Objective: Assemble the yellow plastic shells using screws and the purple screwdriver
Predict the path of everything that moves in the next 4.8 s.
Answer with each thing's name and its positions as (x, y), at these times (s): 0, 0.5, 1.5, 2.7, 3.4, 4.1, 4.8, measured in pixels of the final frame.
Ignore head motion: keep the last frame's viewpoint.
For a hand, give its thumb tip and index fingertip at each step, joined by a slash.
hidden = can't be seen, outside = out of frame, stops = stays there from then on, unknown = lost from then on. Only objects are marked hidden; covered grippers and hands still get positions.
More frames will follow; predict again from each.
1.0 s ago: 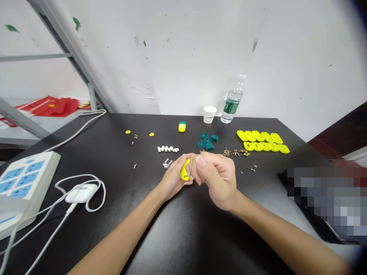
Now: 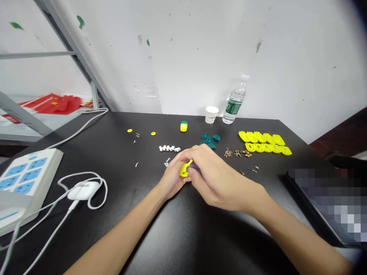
purple screwdriver: (194, 166) (193, 166) (193, 166) (194, 172) stops
right hand: (197, 173)/(183, 170) (190, 168)/(195, 173) (195, 169)/(201, 174) (200, 175)/(198, 176) (208, 175)/(196, 178) (201, 178)/(192, 179) (196, 176)/(198, 178)

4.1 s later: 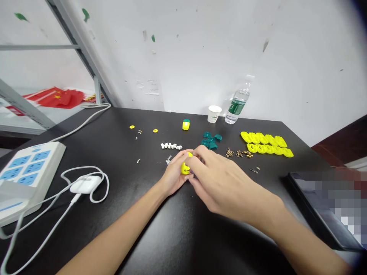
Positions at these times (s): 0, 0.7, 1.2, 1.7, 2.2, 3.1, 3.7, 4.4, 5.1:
yellow shell with green cap: (188, 164) (188, 164) (187, 164) (187, 164) (187, 163) (187, 164) (188, 164) (198, 166) (196, 167)
purple screwdriver: (194, 171) (195, 172) (194, 171) (195, 170) (194, 164) (202, 164) (208, 164) (209, 161) (211, 160)
right hand: (203, 176)/(195, 177) (199, 174)/(201, 176) (203, 172)/(202, 175) (207, 174)/(204, 178) (199, 170)/(203, 174) (205, 175)/(199, 178) (204, 166)/(205, 170) (210, 168)/(199, 159) (205, 167)/(199, 161)

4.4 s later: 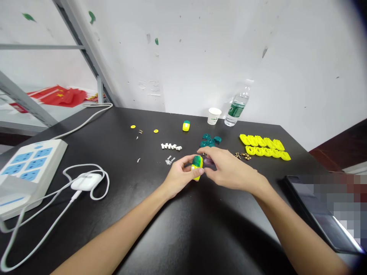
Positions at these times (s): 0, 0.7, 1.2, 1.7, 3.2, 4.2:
yellow shell with green cap: (197, 166) (195, 167) (191, 164) (204, 139) (193, 126) (193, 126)
purple screwdriver: (208, 161) (210, 161) (199, 170) hidden hidden hidden
left hand: (204, 172)/(201, 158) (204, 172)/(200, 161) (197, 170)/(194, 160) (195, 162)/(191, 152) (200, 174)/(206, 172) (199, 171)/(206, 171)
right hand: (208, 168)/(198, 159) (204, 167)/(198, 161) (201, 174)/(194, 156) (202, 150)/(203, 133) (244, 134)/(244, 136) (240, 138)/(244, 136)

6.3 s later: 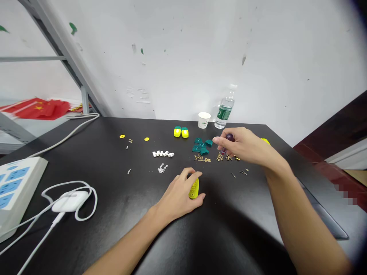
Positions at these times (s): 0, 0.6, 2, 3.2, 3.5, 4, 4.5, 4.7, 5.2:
purple screwdriver: (229, 142) (226, 142) (230, 140) (205, 157) (205, 157) (203, 157) (202, 159) stops
left hand: (203, 195)/(203, 175) (165, 164)/(164, 161) (166, 161)/(168, 164) (197, 176)/(195, 172) (197, 176)/(195, 172) (196, 174)/(195, 171) (197, 177)/(196, 174) stops
right hand: (213, 139)/(222, 149) (214, 141)/(221, 147) (220, 140)/(226, 146) (199, 147)/(202, 155) (198, 147)/(202, 155) (197, 147)/(200, 156) (196, 148)/(201, 157) (195, 149)/(200, 157) (194, 150)/(198, 159)

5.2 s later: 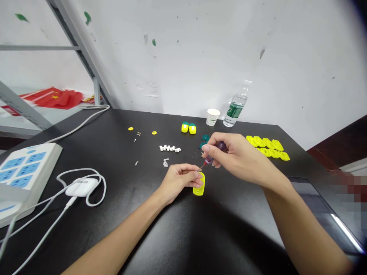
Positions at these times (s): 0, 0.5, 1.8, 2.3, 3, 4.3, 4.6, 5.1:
left hand: (203, 173)/(201, 171) (203, 174)/(202, 169) (202, 171)/(202, 171) (202, 173)/(204, 174) (202, 174)/(205, 177) stops
right hand: (204, 146)/(207, 156) (201, 151)/(208, 161) (208, 144)/(213, 154) (206, 146)/(213, 156) (206, 148)/(214, 158) (204, 152)/(213, 161) (204, 152)/(212, 161) (209, 161)/(208, 156)

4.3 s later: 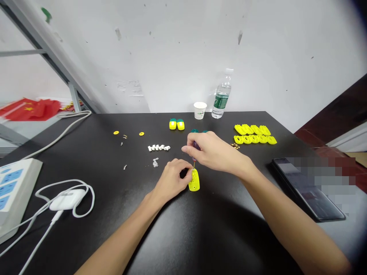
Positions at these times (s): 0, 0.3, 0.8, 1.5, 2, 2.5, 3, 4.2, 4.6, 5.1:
purple screwdriver: (196, 149) (196, 151) (195, 152) (195, 153) (198, 153) stops
right hand: (185, 147)/(195, 155) (185, 148)/(195, 155) (192, 155)/(190, 151) (189, 154)/(192, 155) (188, 157)/(197, 157) (192, 158)/(187, 153) (193, 160)/(191, 159) (197, 157)/(188, 154) (198, 159)/(201, 162) (198, 160)/(192, 158)

